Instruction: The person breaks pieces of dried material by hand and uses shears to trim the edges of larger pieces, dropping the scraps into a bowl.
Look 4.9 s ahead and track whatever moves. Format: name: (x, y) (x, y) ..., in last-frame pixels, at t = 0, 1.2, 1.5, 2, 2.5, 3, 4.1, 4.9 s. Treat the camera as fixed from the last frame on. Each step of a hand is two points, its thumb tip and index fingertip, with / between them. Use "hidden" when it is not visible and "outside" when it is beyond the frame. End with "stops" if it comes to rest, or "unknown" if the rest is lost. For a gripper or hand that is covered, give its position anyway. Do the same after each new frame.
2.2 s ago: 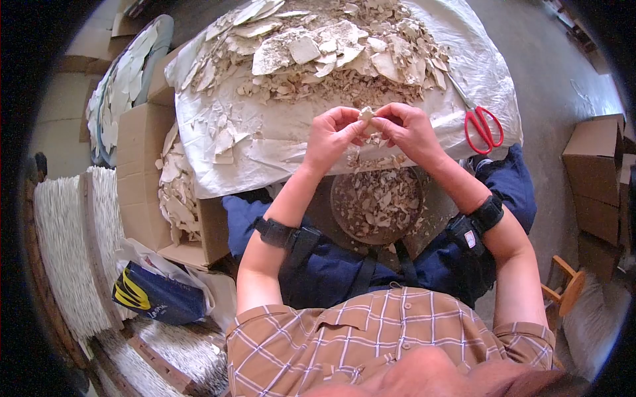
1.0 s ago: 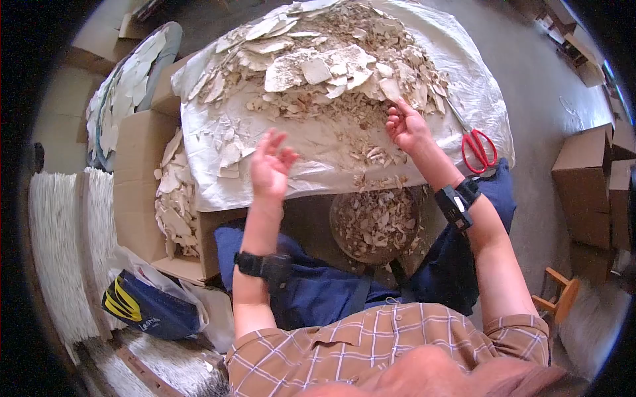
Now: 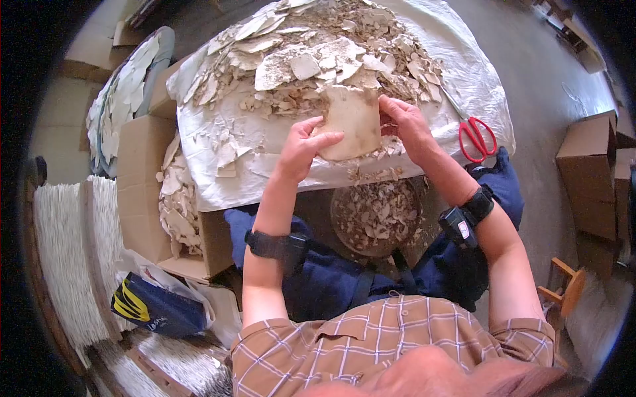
large flat cream dried slice: (351, 123) (358, 133) (361, 138) (355, 133) (362, 147) (361, 154) (368, 149) (361, 155)
left hand: (338, 132)/(339, 118) (344, 146)/(348, 132) (343, 146)/(347, 134) (340, 125)/(340, 116) (360, 143)/(359, 136) (362, 143)/(360, 137) (371, 138)/(369, 132) (352, 144)/(353, 133)
right hand: (381, 99)/(370, 107) (394, 111)/(388, 109) (383, 122)/(379, 122) (386, 122)/(382, 115) (376, 140)/(378, 138) (378, 140)/(380, 139) (381, 126)/(389, 129) (382, 146)/(380, 146)

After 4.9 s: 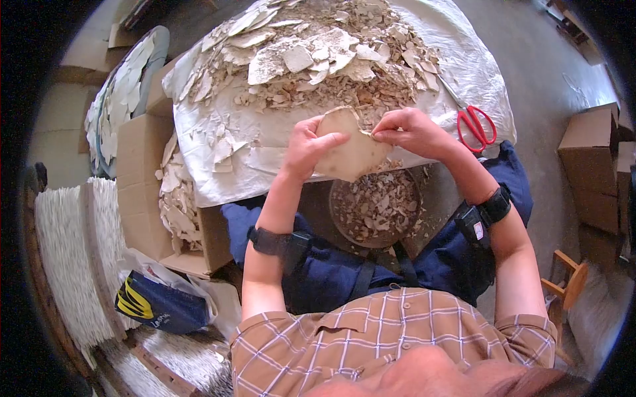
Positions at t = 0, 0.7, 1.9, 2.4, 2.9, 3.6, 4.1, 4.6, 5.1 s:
large flat cream dried slice: (353, 146) (363, 135) (342, 116) (329, 113) (336, 115) (334, 115) (351, 109) (343, 108) (308, 114)
left hand: (345, 135)/(346, 124) (346, 123)/(349, 114) (333, 115)/(325, 108) (313, 106)/(308, 100) (321, 106)/(319, 100) (325, 113)/(312, 96) (327, 122)/(330, 121) (311, 109)/(304, 92) (296, 131)/(300, 127)
right hand: (376, 136)/(375, 137) (400, 94)/(399, 93) (377, 117)/(373, 127) (371, 108)/(364, 120) (371, 118)/(368, 131) (387, 93)/(382, 81) (378, 103)/(372, 94) (375, 114)/(368, 103) (381, 110)/(371, 105)

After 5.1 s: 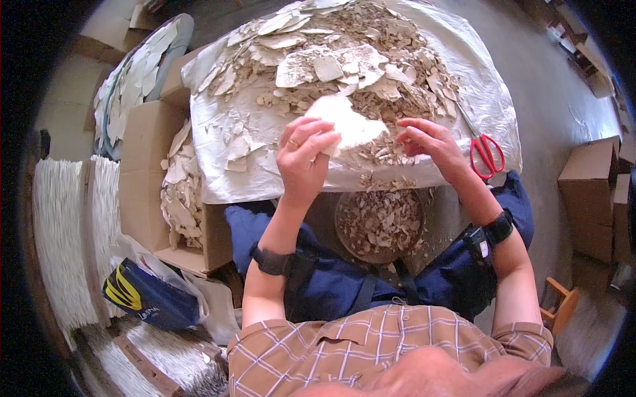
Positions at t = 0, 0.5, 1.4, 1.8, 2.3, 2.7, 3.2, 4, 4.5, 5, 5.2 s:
large flat cream dried slice: (345, 124) (290, 125) (343, 109) (355, 116) (353, 126) (369, 129) (366, 123) (359, 140) (356, 141) (339, 107) (351, 114)
red-handled shears: (478, 140) (471, 133) (449, 168) (420, 187) (417, 190) (425, 192) (424, 190) (425, 192) (423, 188) (429, 154) (425, 152)
left hand: (330, 139)/(336, 136) (279, 142)/(278, 141) (330, 122)/(330, 124) (341, 129)/(346, 128) (338, 138)/(343, 139) (351, 138)/(356, 141) (345, 132)/(355, 129) (351, 134)/(346, 126) (350, 141)/(350, 131) (334, 117)/(332, 108) (347, 123)/(347, 112)
right hand: (409, 131)/(399, 124) (465, 142)/(463, 129) (446, 183)/(431, 163) (417, 196)/(407, 195) (417, 195)/(407, 200) (423, 196)/(414, 207) (413, 203)/(420, 200) (422, 199)/(421, 185) (425, 188)/(418, 176) (411, 164)/(422, 146) (405, 162)/(418, 138)

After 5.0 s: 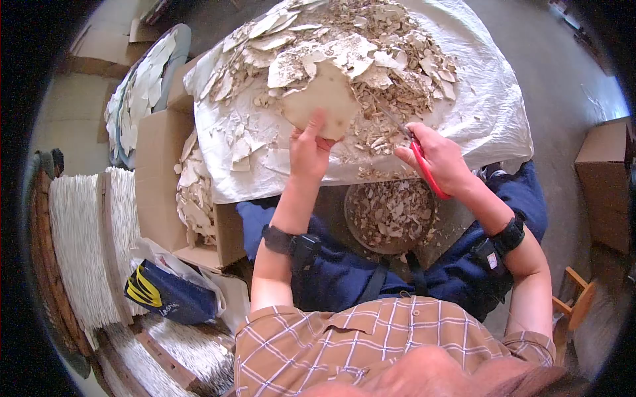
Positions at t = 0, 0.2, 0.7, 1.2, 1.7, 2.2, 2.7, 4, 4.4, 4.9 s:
large flat cream dried slice: (322, 102) (333, 107) (344, 110) (344, 114) (346, 114) (349, 114) (345, 115) (346, 112) (356, 119) (355, 120)
red-handled shears: (412, 142) (407, 140) (406, 141) (405, 148) (404, 145) (397, 142) (405, 144) (410, 136) (408, 143) (406, 145)
left hand: (316, 113)/(316, 104) (330, 117)/(331, 106) (341, 122)/(340, 109) (340, 128)/(339, 114) (340, 126)/(341, 113) (343, 124)/(346, 111) (343, 126)/(341, 113) (344, 124)/(339, 109) (354, 129)/(354, 115) (353, 130)/(354, 115)
right hand: (398, 153)/(412, 133) (391, 152)/(406, 125) (389, 154)/(404, 127) (387, 158)/(402, 140) (388, 155)/(402, 133) (399, 143)/(388, 156) (390, 156)/(405, 140) (391, 153)/(409, 120) (389, 160)/(407, 127) (388, 159)/(405, 133)

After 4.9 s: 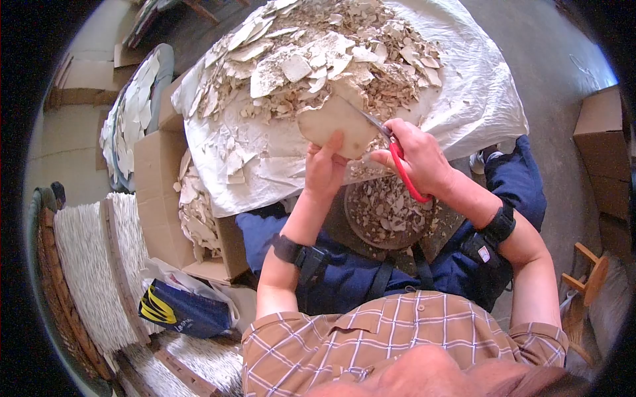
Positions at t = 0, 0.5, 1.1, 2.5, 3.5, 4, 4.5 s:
large flat cream dried slice: (338, 121) (306, 110) (328, 116) (292, 141) (295, 155) (289, 158) (295, 147)
red-handled shears: (392, 141) (410, 118) (394, 115) (389, 149) (383, 169) (378, 185) (403, 127)
left hand: (336, 132)/(336, 117) (300, 121)/(295, 108) (324, 125)/(328, 111) (281, 136)/(282, 123) (285, 147)/(288, 135) (275, 148)/(281, 135) (280, 141)/(283, 128)
right hand: (373, 157)/(389, 129) (380, 140)/(389, 116) (389, 137)/(381, 112) (385, 167)/(382, 135) (374, 184)/(383, 162) (372, 202)/(378, 186) (391, 143)/(393, 132)

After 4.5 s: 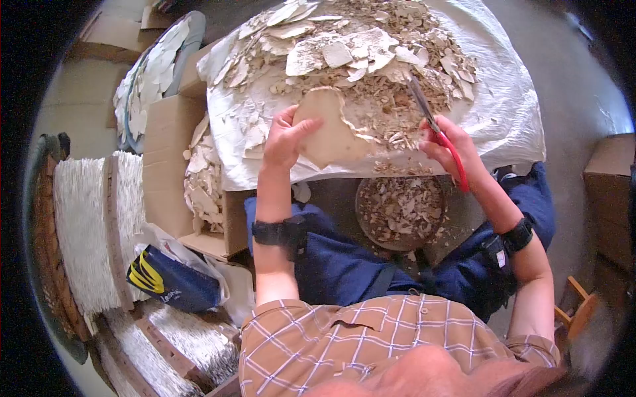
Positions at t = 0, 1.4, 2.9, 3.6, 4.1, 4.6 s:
large flat cream dried slice: (331, 129) (373, 120) (380, 144) (369, 130) (367, 136) (366, 138)
red-handled shears: (437, 131) (435, 110) (432, 113) (420, 129) (419, 138) (425, 145)
left hand: (318, 120)/(321, 109) (369, 114)/(365, 107) (379, 131)/(379, 119) (354, 123)/(355, 111) (355, 131)/(357, 119) (358, 135)/(359, 121)
right hand: (423, 144)/(427, 134) (424, 118)/(426, 96) (410, 129)/(409, 110) (411, 151)/(418, 117) (409, 159)/(420, 129) (413, 164)/(423, 137)

